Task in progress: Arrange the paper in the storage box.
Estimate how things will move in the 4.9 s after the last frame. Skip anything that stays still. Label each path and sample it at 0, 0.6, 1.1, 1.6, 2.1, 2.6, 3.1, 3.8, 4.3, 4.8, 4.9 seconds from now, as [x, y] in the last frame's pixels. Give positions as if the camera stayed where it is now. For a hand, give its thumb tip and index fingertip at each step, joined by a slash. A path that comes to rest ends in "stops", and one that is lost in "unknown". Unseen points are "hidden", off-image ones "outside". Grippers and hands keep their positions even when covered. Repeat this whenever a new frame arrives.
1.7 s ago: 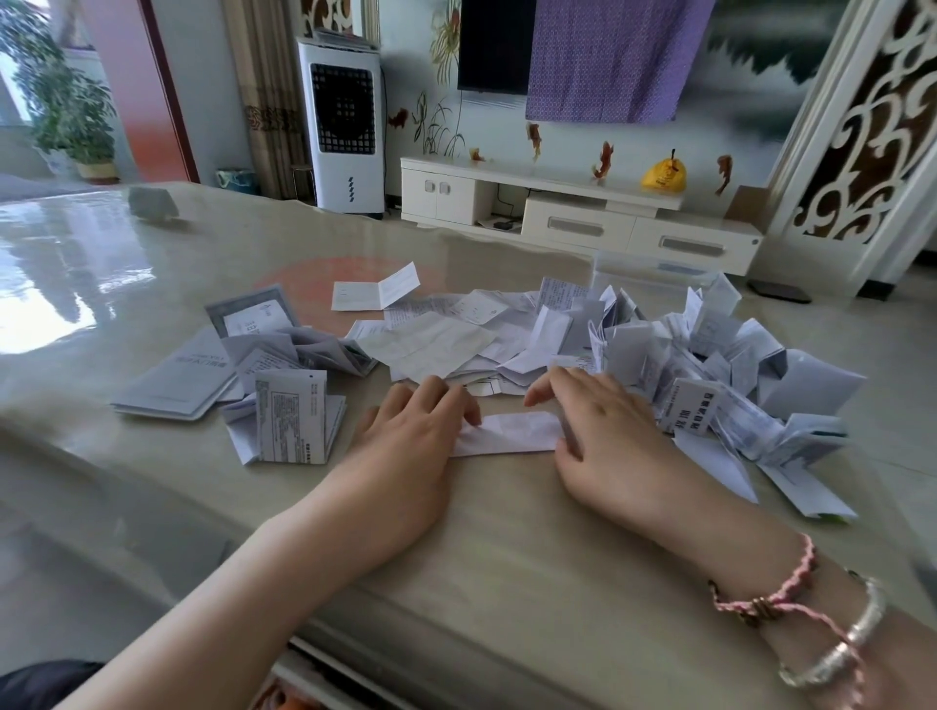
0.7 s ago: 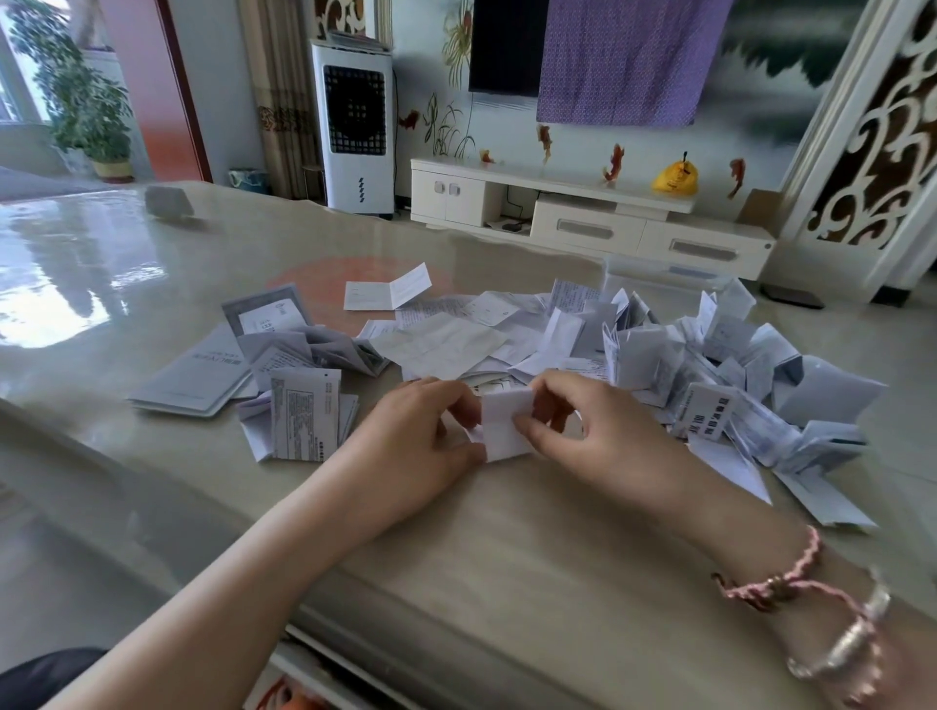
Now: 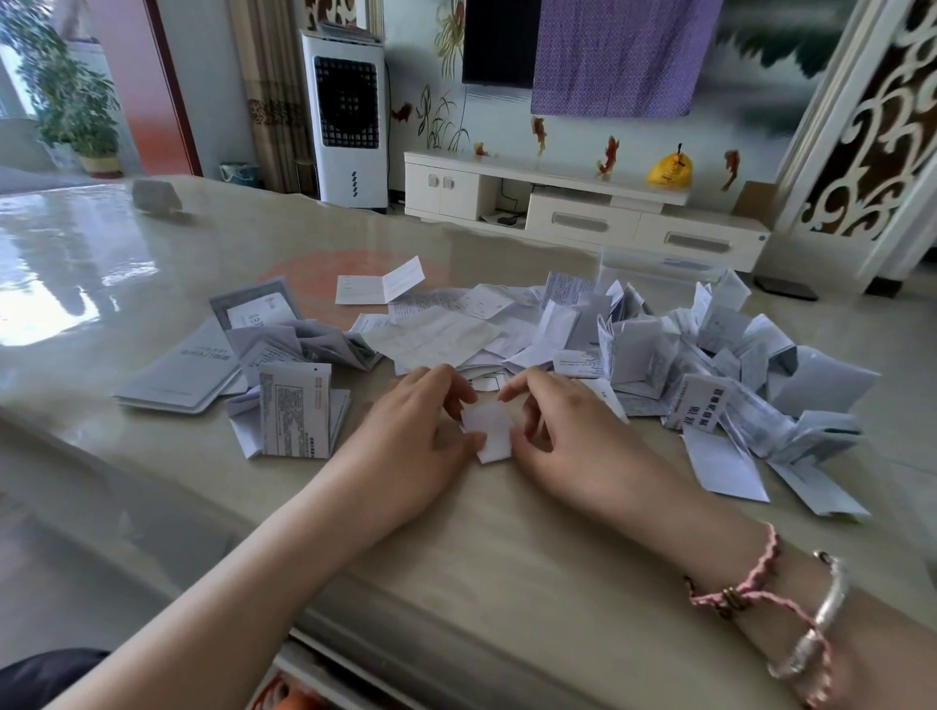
small plain white folded paper: [488, 430] [492, 432] [496, 436] [491, 432] [500, 422] [576, 357] [537, 364] stops
cream leaflet with black print: [432, 338] [432, 338] [432, 338] [432, 338] [435, 327] [469, 331] [516, 369] [525, 420] [503, 447] [513, 450] [514, 450]
left hand: [483, 431]/[478, 398] [490, 433]/[478, 389] [499, 437]/[485, 411] [513, 446]/[482, 413] [465, 370]/[449, 375] [452, 367]/[452, 369] [484, 398]/[487, 353] [501, 403]/[486, 407] [498, 437]/[475, 397] [505, 449]/[493, 415] [520, 476]/[498, 423]
right hand: [506, 422]/[492, 391] [472, 439]/[495, 377] [529, 434]/[540, 406] [504, 446]/[485, 424] [521, 436]/[505, 434] [604, 398]/[592, 382] [529, 428]/[475, 413] [539, 412]/[544, 414] [520, 419]/[554, 423] [539, 477]/[507, 418] [544, 477]/[504, 423]

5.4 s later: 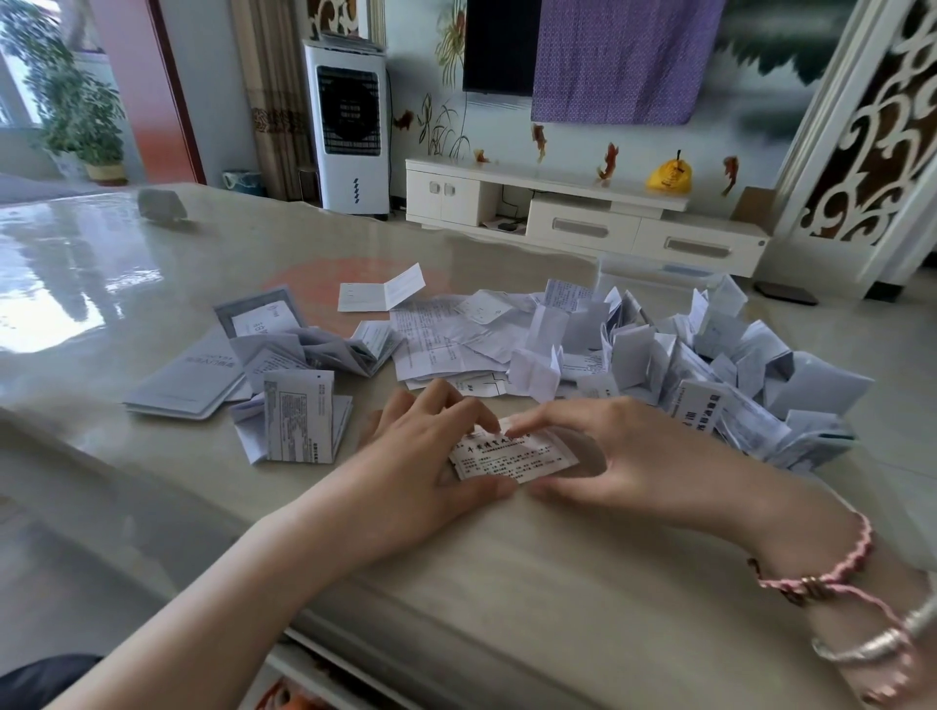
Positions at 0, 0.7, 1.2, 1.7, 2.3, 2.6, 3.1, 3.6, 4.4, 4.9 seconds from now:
cream leaflet with black print: [512, 454] [508, 435] [515, 457] [492, 460] [487, 449] [482, 453] [510, 371] [569, 339] [634, 372] [634, 372]
white leaflet with hexagon logo: hidden hidden hidden hidden hidden hidden hidden hidden [513, 348] [480, 370]
left hand: [521, 488]/[503, 432] [506, 447]/[505, 424] [510, 465]/[516, 456] [430, 448]/[508, 442] [473, 440]/[472, 413] [465, 437]/[471, 416] [459, 376]/[464, 380] [470, 357]/[463, 334] [447, 370]/[481, 361] [429, 363]/[460, 348]
right hand: [523, 484]/[495, 425] [558, 434]/[512, 419] [543, 465]/[519, 448] [513, 445]/[498, 444] [479, 460]/[482, 387] [502, 465]/[481, 414] [548, 380]/[537, 373] [614, 383]/[573, 355] [548, 354]/[537, 326] [497, 350]/[486, 359]

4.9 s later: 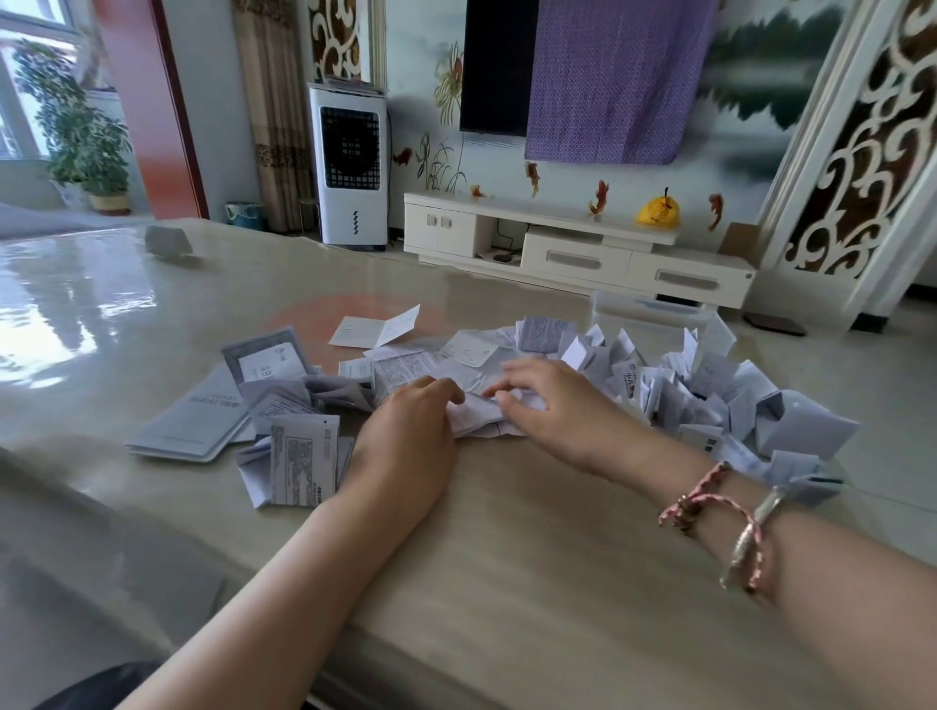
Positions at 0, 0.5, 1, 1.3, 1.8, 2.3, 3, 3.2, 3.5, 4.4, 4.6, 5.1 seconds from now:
white leaflet with hexagon logo: [480, 411] [464, 399] [509, 455] [518, 460] [506, 467] [508, 477] [514, 478] [520, 482] [516, 485] [505, 467] [500, 465] [507, 470]
left hand: [430, 405]/[460, 389] [457, 424]/[449, 349] [456, 468]/[473, 464] [499, 459]/[478, 467] [493, 462]/[465, 423] [478, 457]/[463, 415] [507, 474]/[477, 456] [501, 484]/[476, 456] [475, 492]/[481, 449] [487, 456]/[460, 488] [480, 440]/[451, 468] [476, 430]/[456, 435]
right hand: [496, 392]/[486, 400] [515, 415]/[484, 408] [529, 473]/[528, 435] [536, 467]/[533, 469] [518, 447]/[510, 449] [514, 446]/[556, 459] [520, 492]/[520, 409] [555, 484]/[536, 420] [584, 493]/[538, 430] [522, 450]/[527, 467] [516, 432]/[526, 462] [508, 437]/[540, 452]

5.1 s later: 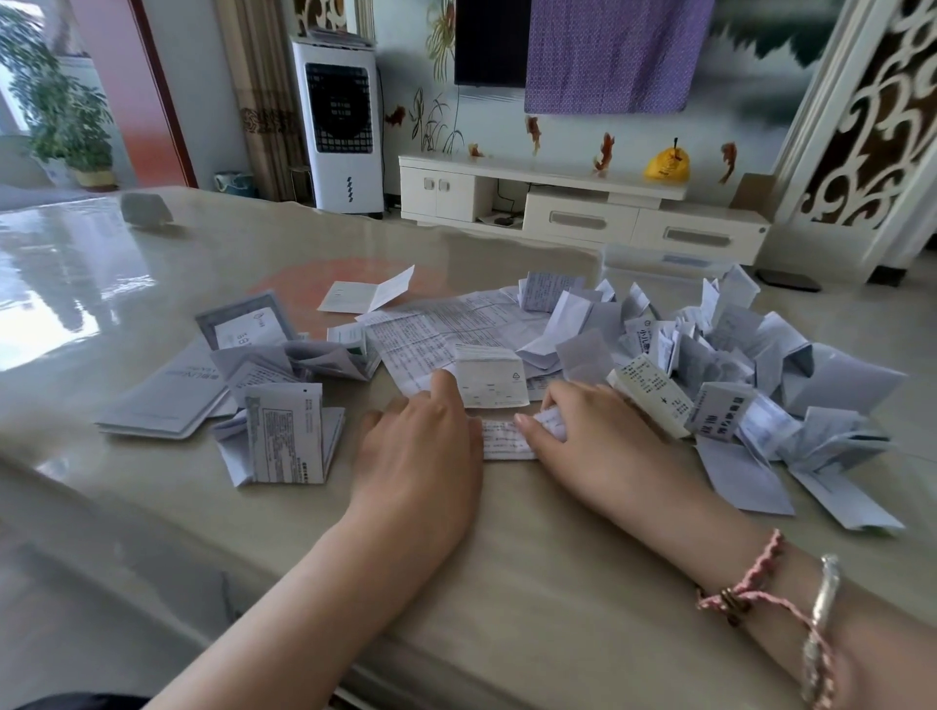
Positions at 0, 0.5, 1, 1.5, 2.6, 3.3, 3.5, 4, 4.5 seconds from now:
white leaflet with hexagon logo: [512, 436] [515, 436] [519, 438] [510, 437] [478, 438] [479, 441] [476, 443] [501, 413] hidden
small white folded card: [490, 376] [490, 376] [490, 376] [490, 376] [490, 376] [490, 376] [490, 376] [491, 374] [509, 375]
left hand: [477, 395]/[455, 400] [481, 409]/[478, 391] [470, 408]/[483, 403] [489, 426]/[485, 416] [454, 413]/[453, 408] [456, 417]/[446, 405] [457, 418]/[445, 408] [439, 382]/[463, 367] [518, 382]/[498, 337]
right hand: [513, 401]/[549, 417] [483, 428]/[516, 380] [583, 433]/[533, 400] [549, 439]/[508, 419] [477, 435]/[473, 401] [505, 444]/[500, 399] [487, 445]/[472, 421] [519, 413]/[494, 400] [598, 345]/[601, 299]

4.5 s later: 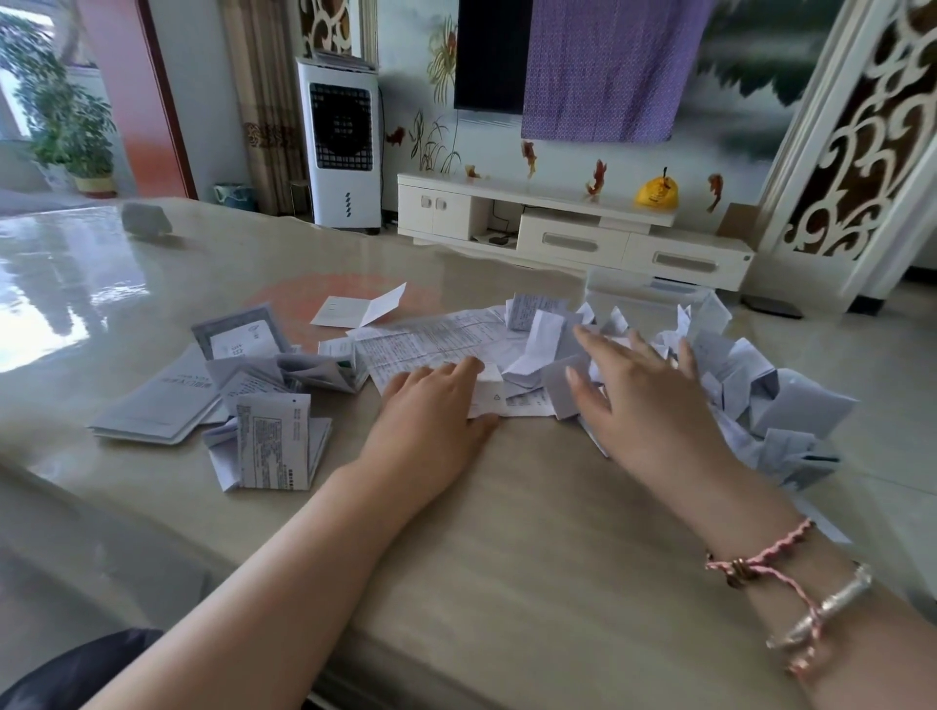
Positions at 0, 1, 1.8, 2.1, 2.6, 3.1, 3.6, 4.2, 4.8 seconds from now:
small white folded card: [489, 392] [487, 410] [554, 346] hidden hidden hidden hidden hidden hidden
large printed instruction sheet: [444, 343] [444, 343] [444, 343] [446, 354] [468, 337] [461, 331] [471, 172] [538, 528] [518, 521]
left hand: [499, 399]/[482, 356] [464, 426]/[460, 419] [434, 389]/[467, 375] [475, 419]/[466, 414] [429, 375]/[481, 346] [448, 366]/[439, 272] [440, 338]/[328, 213] [446, 542]/[398, 521] [392, 484]/[370, 449]
right hand: [575, 366]/[580, 323] [503, 396]/[528, 398] [590, 362]/[556, 335] [598, 376]/[571, 351] [513, 356]/[501, 312] [519, 311]/[519, 320] [564, 255]/[563, 252] [636, 473]/[606, 475] [600, 455]/[653, 493]

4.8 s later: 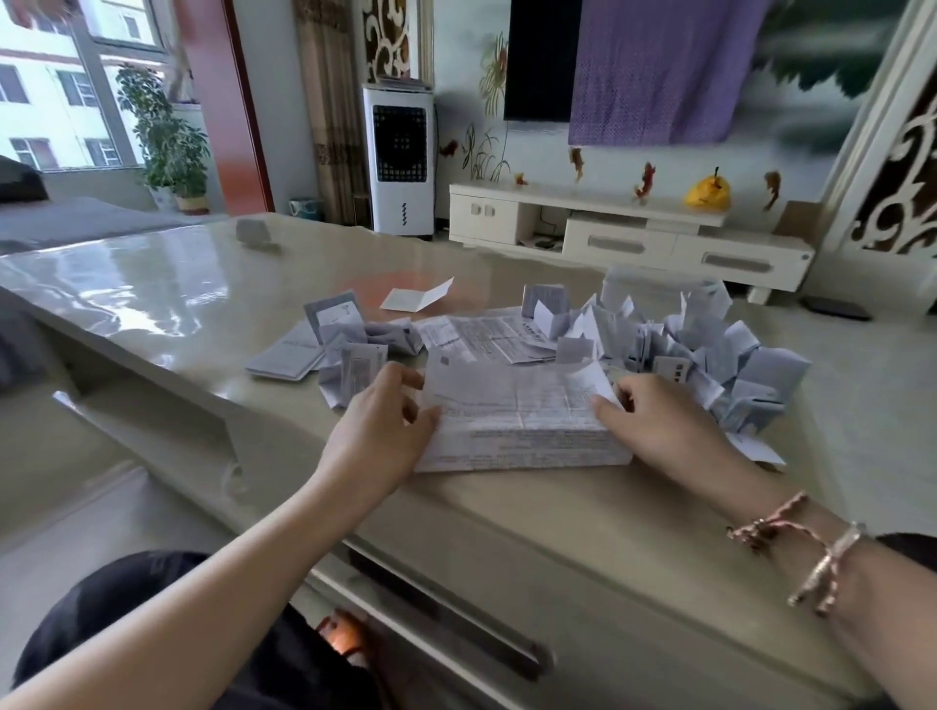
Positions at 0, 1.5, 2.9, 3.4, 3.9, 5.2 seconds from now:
left hand: [439, 401]/[425, 380] [519, 462]/[510, 438] [464, 400]/[457, 397] [452, 430]/[484, 417] [489, 414]/[488, 413] [476, 417]/[473, 358]
right hand: [589, 393]/[626, 419] [546, 464]/[519, 419] [553, 384]/[579, 409] [556, 407]/[547, 374] [583, 414]/[538, 388] [524, 407]/[532, 353]

